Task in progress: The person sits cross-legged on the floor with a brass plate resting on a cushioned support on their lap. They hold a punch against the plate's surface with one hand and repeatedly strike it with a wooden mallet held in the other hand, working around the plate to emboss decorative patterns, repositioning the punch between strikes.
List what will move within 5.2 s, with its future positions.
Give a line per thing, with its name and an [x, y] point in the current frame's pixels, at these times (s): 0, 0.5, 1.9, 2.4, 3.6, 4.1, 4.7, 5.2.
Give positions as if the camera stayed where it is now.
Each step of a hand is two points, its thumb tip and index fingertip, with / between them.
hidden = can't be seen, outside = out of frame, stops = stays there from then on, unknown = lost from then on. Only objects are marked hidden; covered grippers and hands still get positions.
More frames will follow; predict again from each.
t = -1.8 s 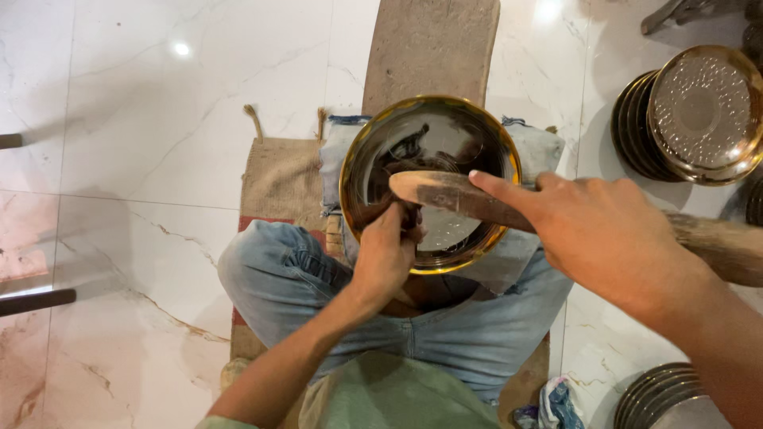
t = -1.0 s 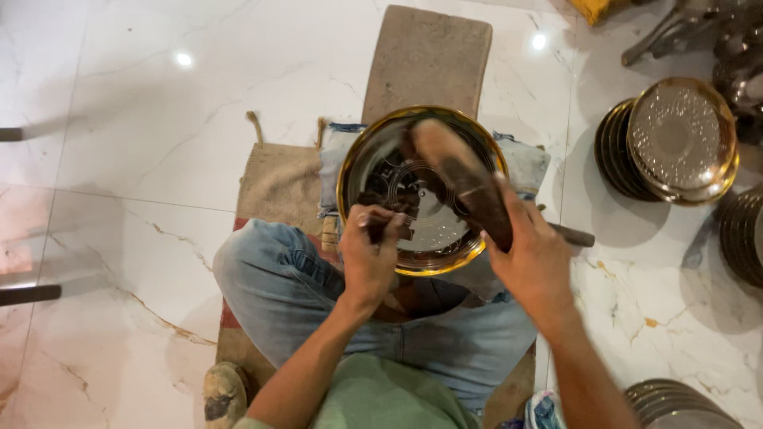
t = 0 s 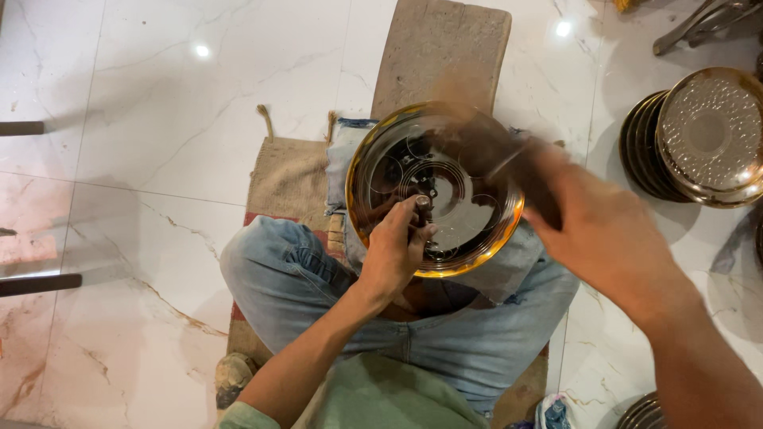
wooden mallet: [525, 173] [583, 265] [547, 217] [583, 246] [566, 234] [517, 207] [565, 264] [567, 265]
small metal punch: [421, 213] [463, 236] [397, 235] [430, 225] [445, 224] [405, 225] [438, 222] [440, 223]
left hand: [434, 227]/[424, 198] [457, 253]/[486, 225] [415, 237]/[399, 231] [435, 235]/[440, 220] [442, 242]/[456, 213] [420, 236]/[406, 222] [436, 238]/[449, 212] [443, 241]/[447, 218]
right hand: [526, 212]/[538, 152] [541, 285]/[595, 244] [505, 219]/[424, 169] [573, 253]/[522, 196] [539, 255]/[582, 196] [520, 238]/[471, 166] [555, 286]/[550, 219] [558, 288]/[556, 228]

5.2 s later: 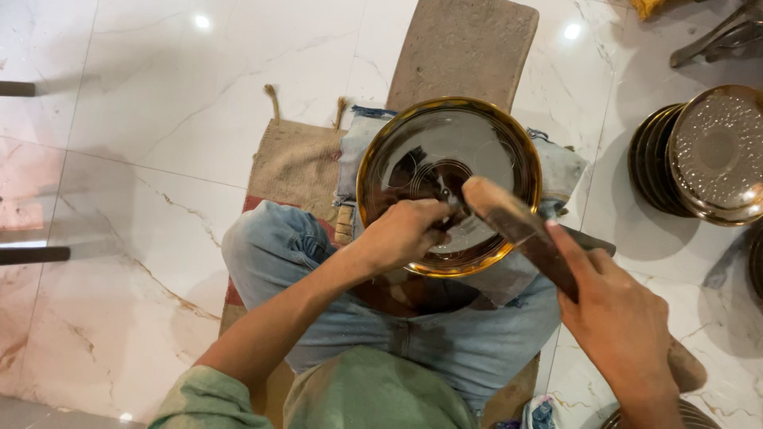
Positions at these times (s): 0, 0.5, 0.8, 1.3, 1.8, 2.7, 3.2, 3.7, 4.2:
wooden mallet: [570, 272] [598, 245] [550, 215] [567, 242] [578, 216] [537, 348] [582, 239] [541, 218] [607, 250]
small metal punch: [446, 220] [464, 223] [439, 217] [406, 233] [421, 224] [474, 250] [451, 223] [418, 225] [437, 223]
left hand: [448, 240]/[453, 216] [459, 243]/[474, 212] [443, 233]/[446, 206] [426, 234]/[410, 226] [436, 231]/[422, 212] [469, 266]/[496, 251] [443, 239]/[461, 211] [438, 234]/[420, 214] [438, 235]/[443, 216]
right hand: [559, 294]/[562, 234] [558, 278]/[623, 244] [551, 251]/[553, 180] [536, 240]/[461, 184] [555, 227]/[496, 161] [512, 340]/[565, 322] [558, 258]/[607, 202] [534, 232]/[489, 160] [569, 259]/[538, 178]

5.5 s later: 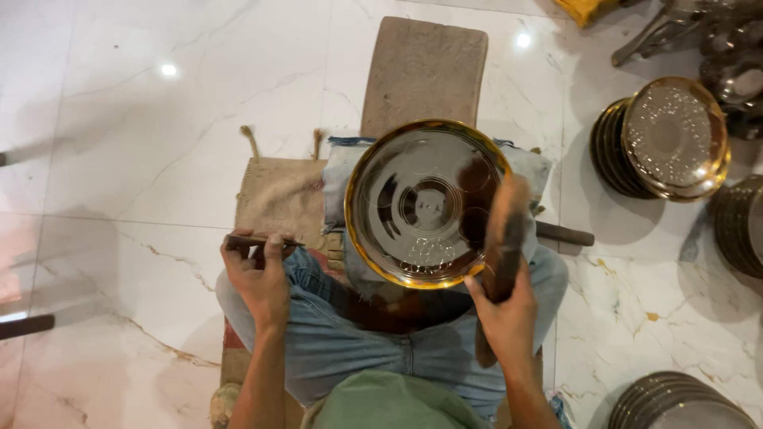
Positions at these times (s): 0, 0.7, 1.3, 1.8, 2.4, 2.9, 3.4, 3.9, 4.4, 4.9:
wooden mallet: [502, 265] [492, 225] [467, 208] [467, 190] [561, 226] [531, 291] [509, 223] [526, 214] [525, 216] [574, 270]
small metal punch: [259, 242] [368, 243] [369, 237] [370, 244] [395, 237] [446, 253] [386, 228] [405, 233] [415, 233] [458, 243]
left hand: [272, 235]/[250, 227] [385, 243]/[370, 239] [385, 244]/[373, 241] [388, 245]/[373, 241] [411, 243]/[402, 230] [436, 269]/[454, 248] [408, 235]/[394, 224] [424, 244]/[405, 219] [431, 245]/[419, 229] [451, 263]/[460, 239]
right hand: [472, 283]/[504, 254] [479, 255]/[499, 190] [474, 220]/[414, 171] [463, 203]/[424, 144] [534, 222]/[464, 182] [516, 317]/[542, 273] [480, 246]/[519, 199] [482, 247]/[510, 205] [517, 244]/[491, 164] [542, 291]/[585, 241]

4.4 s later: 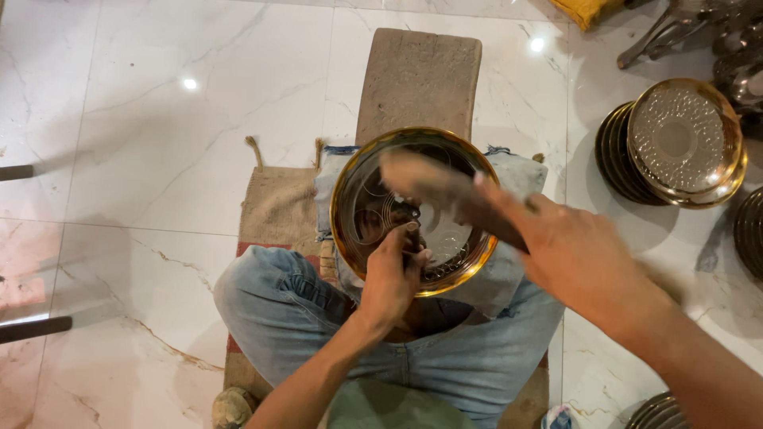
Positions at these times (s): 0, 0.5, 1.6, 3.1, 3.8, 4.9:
wooden mallet: [519, 223] [575, 278] [562, 378] [548, 234] [507, 202] [540, 340]
small metal punch: [412, 240] [456, 250] [471, 286] [392, 231] [409, 233] [470, 262]
left hand: [428, 252]/[417, 236] [449, 270]/[458, 245] [450, 295]/[487, 289] [416, 241]/[399, 223] [424, 244]/[414, 226] [453, 274]/[487, 260]
right hand: [512, 251]/[484, 171] [543, 299]/[587, 248] [520, 375]/[593, 367] [506, 260]/[571, 208] [511, 225]/[502, 152] [505, 346]/[567, 316]

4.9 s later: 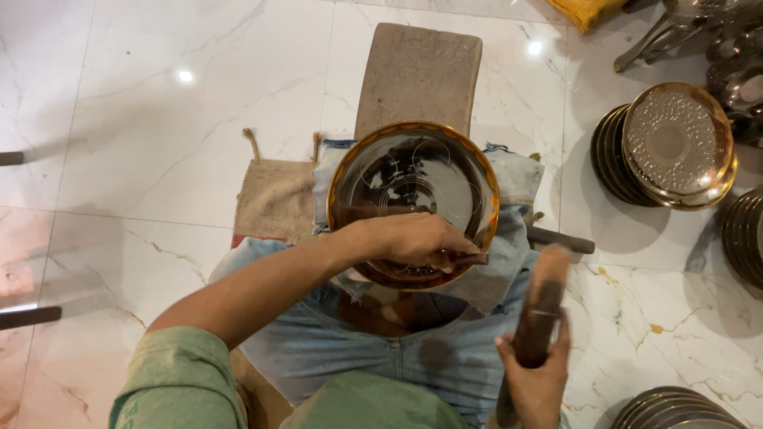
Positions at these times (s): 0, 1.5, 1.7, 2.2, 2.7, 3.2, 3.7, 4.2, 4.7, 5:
wooden mallet: [533, 337] [480, 185] [503, 204] [566, 264] [535, 332] [543, 289] [560, 240] [520, 154] [571, 232] [544, 269]
small metal punch: [466, 259] [389, 232] [403, 227] [455, 237] [468, 245] [459, 237] [387, 214] [387, 229] [421, 215] [458, 234]
left hand: [448, 270]/[482, 257] [411, 233]/[397, 229] [415, 235]/[406, 224] [448, 255]/[467, 230] [451, 260]/[482, 239] [448, 253]/[473, 232] [413, 218]/[403, 198] [410, 227]/[394, 220] [432, 226]/[430, 199] [449, 248]/[469, 225]
right hand: [498, 343]/[559, 314] [475, 218]/[489, 146] [510, 241]/[479, 152] [532, 290]/[587, 241] [504, 341]/[558, 313] [532, 310]/[558, 264] [558, 261]/[569, 200] [483, 205]/[555, 114] [577, 248]/[528, 192] [532, 287]/[561, 241]

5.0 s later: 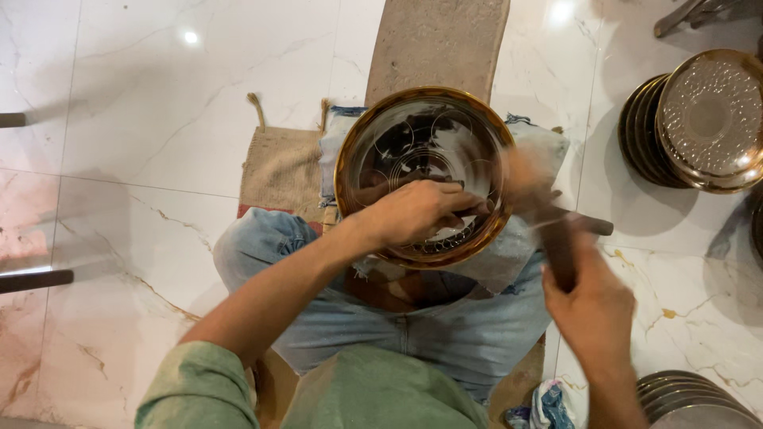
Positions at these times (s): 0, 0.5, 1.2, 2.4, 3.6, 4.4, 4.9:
wooden mallet: [558, 250] [565, 295] [570, 223] [555, 195] [532, 253] [542, 263] [536, 321]
small metal punch: [470, 211] [480, 207] [460, 192] [428, 185] [309, 176] [333, 215] [391, 198]
left hand: [460, 225]/[483, 203] [462, 224]/[492, 201] [457, 210]/[469, 180] [434, 199]/[432, 178] [328, 172]/[316, 165] [356, 218]/[340, 201] [420, 210]/[403, 188]
right hand: [544, 268]/[579, 222] [526, 311]/[587, 279] [564, 247]/[583, 190] [553, 234]/[536, 155] [495, 271]/[539, 228] [500, 272]/[546, 246] [499, 326]/[526, 310]

